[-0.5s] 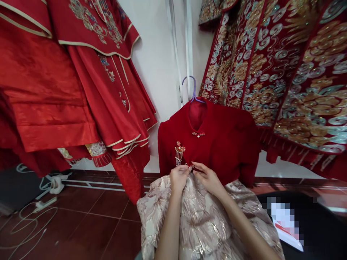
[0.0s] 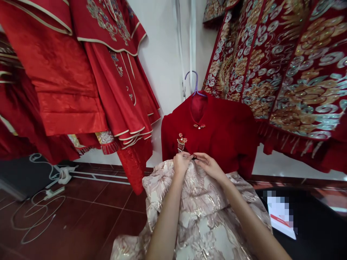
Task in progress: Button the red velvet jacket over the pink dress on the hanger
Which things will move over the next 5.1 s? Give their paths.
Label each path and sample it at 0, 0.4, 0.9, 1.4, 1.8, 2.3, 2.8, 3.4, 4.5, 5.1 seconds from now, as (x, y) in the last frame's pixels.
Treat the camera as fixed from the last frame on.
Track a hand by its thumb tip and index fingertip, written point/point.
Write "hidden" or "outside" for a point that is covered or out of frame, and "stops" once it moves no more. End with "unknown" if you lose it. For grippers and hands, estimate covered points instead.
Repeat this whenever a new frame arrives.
left hand: (192, 156)/(192, 156) (192, 157)/(192, 157) (184, 137)/(188, 141) (182, 138)/(183, 137) (186, 136)/(188, 136) (201, 129)/(202, 128) (203, 128)/(203, 127) (197, 123)/(200, 121) (194, 121)/(195, 120) (201, 123)/(202, 124)
right hand: (196, 161)/(195, 155) (199, 159)/(198, 153) (201, 156)/(203, 150) (198, 158)/(199, 151) (201, 160)/(201, 155) (218, 154)/(227, 157) (210, 155)/(219, 159) (209, 153)/(209, 149) (214, 154)/(212, 151) (214, 154)/(212, 152)

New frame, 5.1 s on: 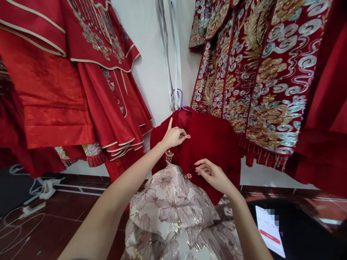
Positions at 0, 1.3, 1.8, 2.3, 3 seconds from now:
red velvet jacket: (197, 147) (193, 129) (194, 137) (226, 148) hidden
pink floral dress: (176, 214) (178, 198) (178, 202) (175, 203) (178, 202)
left hand: (186, 136)/(187, 137) (169, 137)/(166, 134) (161, 130)/(154, 132) (159, 127)/(154, 130) (150, 147)/(151, 145)
right hand: (197, 168)/(196, 165) (213, 123)/(220, 122) unknown

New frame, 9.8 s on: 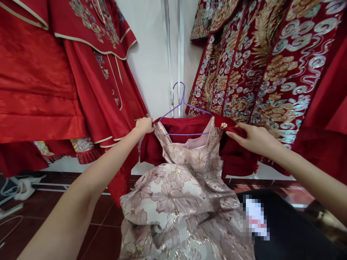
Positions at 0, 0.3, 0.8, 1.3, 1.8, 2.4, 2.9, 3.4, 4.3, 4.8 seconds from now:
red velvet jacket: (190, 129) (188, 128) (188, 127) (193, 135) (192, 130) (191, 140) stops
left hand: (153, 128)/(152, 124) (162, 128)/(160, 129) (156, 135)/(156, 133) (190, 134)/(193, 136) (188, 140)/(183, 142) (184, 140)/(181, 134) (184, 139)/(181, 133) (187, 134)/(184, 134) (185, 135)/(185, 137) (184, 135)/(185, 138)
right hand: (228, 134)/(235, 135) (204, 128)/(206, 132) (200, 149)/(205, 150) (192, 149)/(194, 151) (203, 137)/(202, 140) (189, 135)/(190, 131) (188, 134)/(183, 132) (188, 131)/(183, 128) (187, 135)/(188, 125) (189, 135)/(185, 125)

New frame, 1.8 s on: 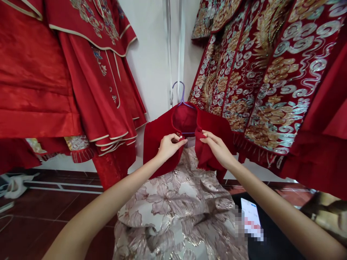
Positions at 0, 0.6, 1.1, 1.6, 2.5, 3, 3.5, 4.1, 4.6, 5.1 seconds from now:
red velvet jacket: (191, 131) (189, 141) (189, 141) (189, 142) (189, 142) (190, 142) (190, 140) (190, 137) (189, 144) (189, 144)
left hand: (186, 141)/(181, 143) (183, 141)/(180, 135) (182, 140)/(180, 134) (185, 135)/(182, 134) (183, 136)/(183, 138) (183, 136)/(183, 139) (181, 140)/(183, 137) (181, 142)/(181, 144) (165, 152)/(162, 148) (166, 151)/(163, 146)
right hand: (201, 139)/(200, 142) (188, 136)/(189, 132) (186, 135)/(182, 132) (187, 132)/(182, 129) (185, 136)/(186, 126) (187, 136)/(184, 126) (172, 167)/(186, 140) (196, 152)/(201, 141) (173, 157)/(178, 147) (167, 146)/(170, 143)

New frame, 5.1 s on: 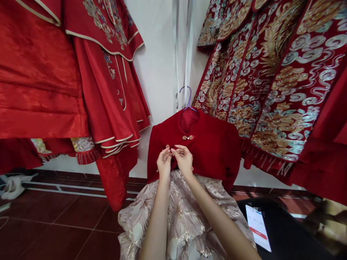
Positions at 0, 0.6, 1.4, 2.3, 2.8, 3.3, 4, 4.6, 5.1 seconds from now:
left hand: (171, 154)/(169, 149) (169, 152)/(168, 148) (171, 152)/(169, 149) (166, 155)/(165, 151) (169, 173)/(168, 168) (172, 173)/(173, 168) (174, 167)/(173, 165) stops
right hand: (173, 149)/(176, 146) (174, 149)/(174, 146) (173, 150)/(174, 144) (180, 155)/(176, 152) (193, 171)/(189, 169) (190, 173)/(188, 171) (178, 163)/(177, 161) (182, 166)/(180, 163) (181, 169)/(179, 162)

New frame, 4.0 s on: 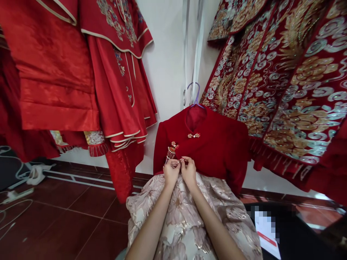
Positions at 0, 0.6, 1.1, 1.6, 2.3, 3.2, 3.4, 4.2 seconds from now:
right hand: (184, 160)/(183, 158) (187, 164)/(185, 160) (186, 166)/(185, 159) (187, 169)/(185, 166) (186, 172)/(183, 163) (186, 175)/(184, 161) (187, 175)/(186, 162) (190, 178)/(188, 167)

